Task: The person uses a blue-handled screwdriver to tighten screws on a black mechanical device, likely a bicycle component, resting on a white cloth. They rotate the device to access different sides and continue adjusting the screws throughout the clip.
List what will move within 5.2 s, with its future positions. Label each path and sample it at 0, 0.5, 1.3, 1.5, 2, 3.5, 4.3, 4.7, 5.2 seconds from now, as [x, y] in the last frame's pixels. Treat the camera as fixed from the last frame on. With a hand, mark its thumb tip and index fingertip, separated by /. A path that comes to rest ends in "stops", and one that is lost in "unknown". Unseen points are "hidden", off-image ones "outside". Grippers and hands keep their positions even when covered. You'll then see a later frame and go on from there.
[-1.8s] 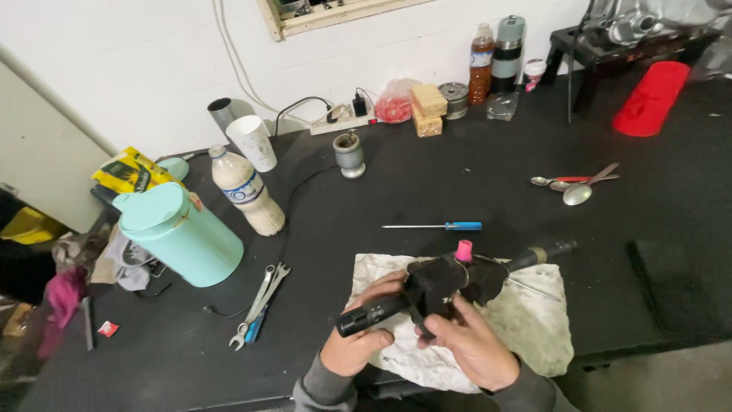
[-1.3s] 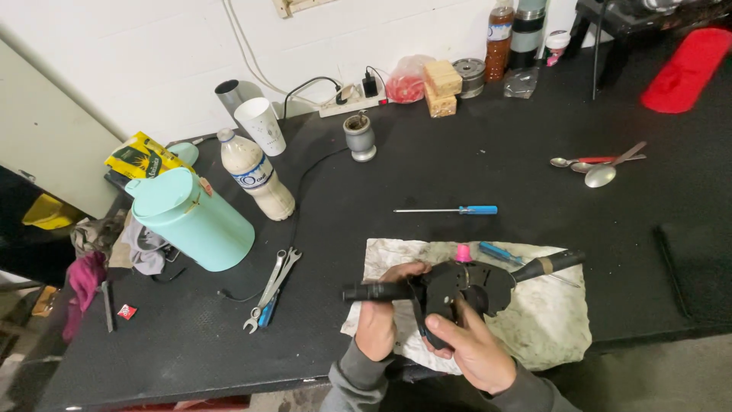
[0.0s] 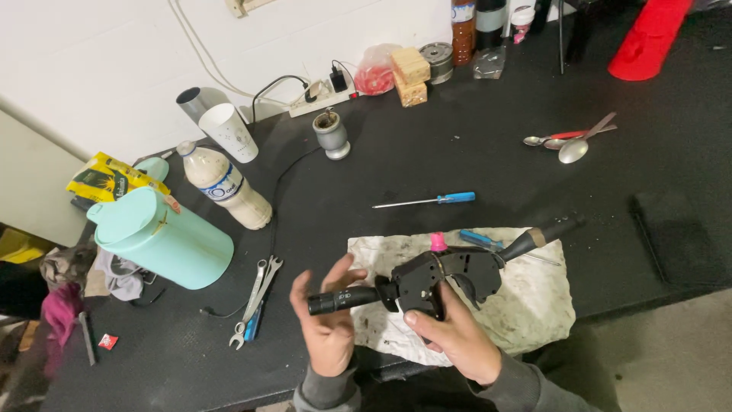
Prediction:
black switch assembly with two stalks: [444, 270] [445, 260] [442, 269] [441, 268] [438, 275] [441, 273] [436, 273] [431, 276] [430, 277]
left hand: [346, 331]/[313, 272] [349, 312]/[328, 298] [376, 320]/[385, 265] [370, 313]/[383, 270] [372, 319]/[381, 276] [401, 329]/[379, 273] [394, 326]/[379, 273] [384, 329]/[376, 279] [381, 333]/[375, 290]
right hand: [412, 315]/[413, 288] [413, 302]/[418, 268] [407, 317]/[417, 293] [405, 319]/[416, 296] [403, 323]/[414, 295] [408, 326]/[418, 298] [408, 326]/[418, 294] [405, 332]/[412, 299] [405, 335]/[409, 306]

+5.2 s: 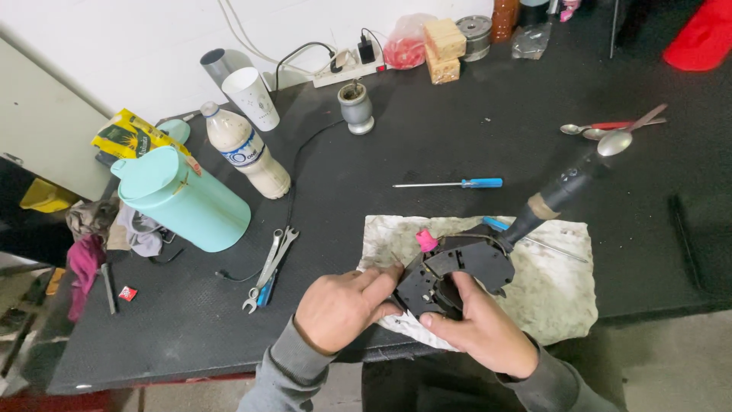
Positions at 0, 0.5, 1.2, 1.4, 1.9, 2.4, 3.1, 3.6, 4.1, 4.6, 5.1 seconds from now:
black switch assembly with two stalks: [455, 262] [458, 256] [459, 254] [460, 254] [464, 252] [469, 251] [469, 253] [468, 252] [448, 244] [445, 260] [446, 259]
left hand: [400, 314]/[398, 270] [406, 322]/[395, 263] [409, 315]/[383, 262] [413, 315]/[383, 262] [415, 304]/[385, 264] [405, 297]/[378, 269] [397, 307]/[381, 270] [393, 305]/[378, 276] [395, 296]/[377, 282] [390, 298]/[373, 282] [390, 300]/[375, 283]
right hand: [424, 318]/[429, 290] [426, 315]/[433, 289] [427, 310]/[432, 284] [427, 309]/[432, 282] [428, 304]/[432, 272] [431, 302]/[437, 274] [434, 306]/[438, 274] [434, 306]/[439, 276] [428, 298]/[449, 262] [421, 314]/[431, 285] [422, 312]/[430, 287]

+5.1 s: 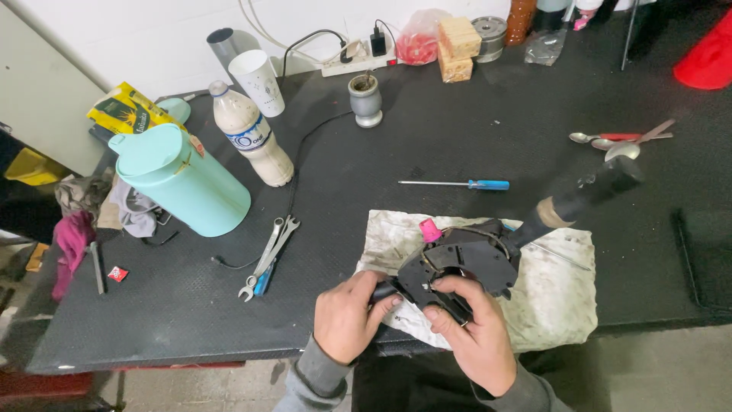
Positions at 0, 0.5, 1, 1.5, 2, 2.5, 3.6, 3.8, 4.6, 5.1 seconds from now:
black switch assembly with two stalks: [457, 260] [456, 253] [449, 255] [450, 254] [445, 259] [448, 257] [464, 246] [461, 246] [459, 248] [476, 241]
left hand: [399, 298]/[383, 280] [401, 301]/[384, 268] [398, 308]/[398, 256] [396, 305]/[394, 259] [383, 302]/[394, 267] [412, 321]/[388, 260] [412, 299]/[395, 264] [413, 300]/[394, 263] [400, 313]/[397, 268] [300, 301]/[308, 301]
right hand: [430, 312]/[439, 287] [431, 312]/[446, 277] [427, 316]/[441, 280] [429, 316]/[445, 277] [428, 321]/[439, 281] [428, 319]/[442, 281] [441, 307]/[455, 274] [443, 306]/[456, 273] [443, 308]/[455, 272] [455, 294]/[465, 264]

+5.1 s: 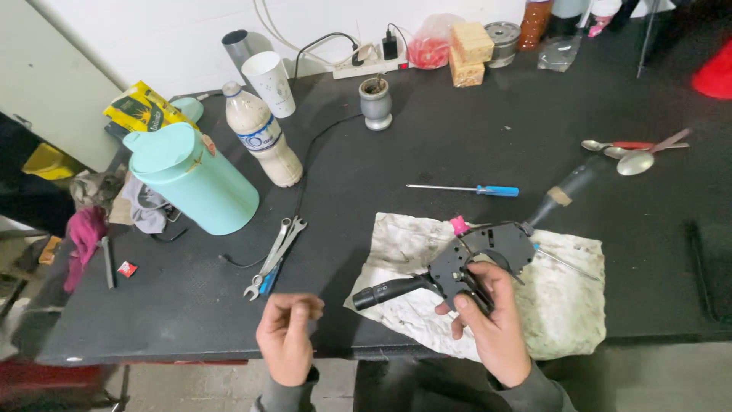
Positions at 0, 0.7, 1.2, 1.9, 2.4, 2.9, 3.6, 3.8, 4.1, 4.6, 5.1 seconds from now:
black switch assembly with two stalks: [477, 246] [450, 261] [432, 258] [438, 262] [444, 265] [454, 271] [451, 269] stops
blue-handled screwdriver: [546, 253] [546, 253] [546, 253] [546, 253] [563, 229] [528, 245] [516, 253] [514, 253] [509, 255] [516, 255] [516, 255]
left hand: [300, 306]/[308, 306] [443, 320]/[416, 235] [416, 277]/[406, 244] [431, 278]/[418, 233] [469, 292]/[443, 239] [473, 290]/[458, 245] [471, 294]/[457, 247] [471, 292]/[457, 247] [471, 291]/[456, 247] [470, 290]/[457, 246] [465, 293]/[461, 257]
right hand: [456, 299]/[466, 269] [435, 322]/[445, 280] [436, 343]/[431, 288] [607, 224]/[608, 212] [558, 234]/[571, 222] [571, 240]/[533, 224] [563, 245]/[514, 248] [563, 244]/[514, 248] [553, 249]/[505, 250] [562, 251]/[510, 254] [564, 250]/[512, 253]

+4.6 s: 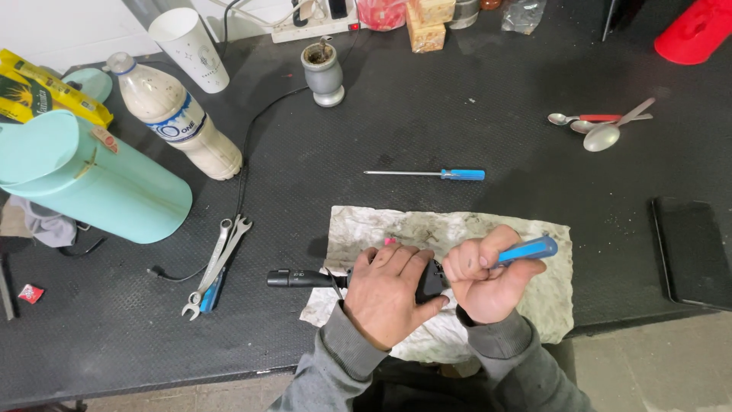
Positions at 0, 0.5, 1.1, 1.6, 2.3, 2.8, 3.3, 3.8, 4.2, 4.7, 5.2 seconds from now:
black switch assembly with two stalks: [421, 280] [418, 278] [413, 274] [412, 276] [412, 277] [415, 278] [414, 278] [419, 285] [420, 289] [398, 291] [358, 277]
blue-handled screwdriver: [494, 260] [494, 259] [492, 257] [483, 266] [499, 265] [494, 278] [512, 290] [449, 303] [439, 315] [465, 299] [390, 238]
left hand: [444, 304]/[429, 254] [438, 307]/[434, 266] [435, 308]/[439, 259] [434, 310]/[437, 261] [438, 308]/[440, 266] [438, 308]/[441, 266] [435, 308]/[438, 268] [439, 318]/[438, 274] [436, 316]/[438, 276] [387, 302]/[377, 231] [328, 328]/[307, 270]
right hand: [548, 263]/[489, 261] [549, 259]/[490, 259] [550, 263]/[489, 262] [530, 276]/[477, 270] [567, 276]/[499, 268] [558, 293]/[491, 281] [526, 292]/[508, 298] [455, 321]/[444, 291] [456, 335]/[442, 296] [473, 320]/[458, 287] [424, 230]/[396, 239]

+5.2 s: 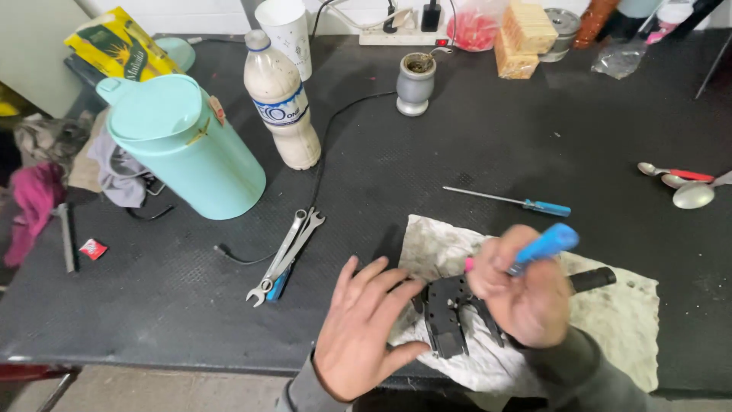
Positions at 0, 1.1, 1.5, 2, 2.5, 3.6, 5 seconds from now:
black switch assembly with two stalks: [457, 298] [428, 298] [428, 303] [429, 305] [426, 307] [456, 300] [500, 326]
blue-handled screwdriver: [517, 265] [445, 261] [441, 258] [448, 258] [457, 261] [522, 335] [623, 324]
left hand: [421, 346]/[408, 283] [420, 341]/[399, 284] [420, 342]/[404, 279] [421, 341]/[409, 277] [418, 341]/[413, 270] [406, 351]/[411, 306] [522, 387]/[507, 335]
right hand: [556, 263]/[509, 266] [482, 252]/[448, 274] [477, 255]/[443, 274] [475, 253]/[449, 274] [506, 249]/[456, 272] [510, 358]/[523, 333] [515, 369]/[536, 335]

